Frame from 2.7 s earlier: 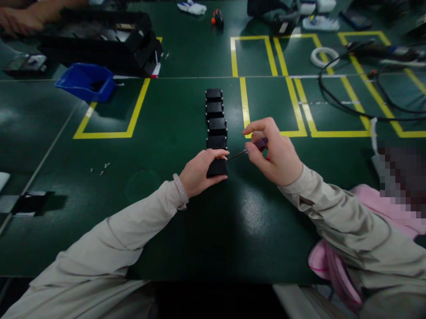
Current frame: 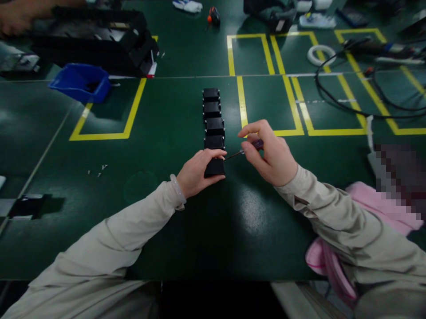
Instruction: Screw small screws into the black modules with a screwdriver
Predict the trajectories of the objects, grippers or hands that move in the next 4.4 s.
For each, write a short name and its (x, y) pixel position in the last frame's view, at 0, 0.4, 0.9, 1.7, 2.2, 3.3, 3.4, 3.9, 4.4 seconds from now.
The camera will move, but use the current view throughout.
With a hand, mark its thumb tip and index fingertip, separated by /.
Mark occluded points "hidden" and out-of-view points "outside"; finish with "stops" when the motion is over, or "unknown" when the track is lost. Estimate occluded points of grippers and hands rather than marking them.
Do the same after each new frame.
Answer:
right hand: (244, 145)/(239, 139) (242, 147)/(239, 138) (243, 146)/(240, 140) (240, 145)/(246, 150) (241, 139)/(251, 147) (243, 145)/(241, 143) (242, 145)/(242, 145) (245, 145)/(238, 137) (244, 144)/(239, 139)

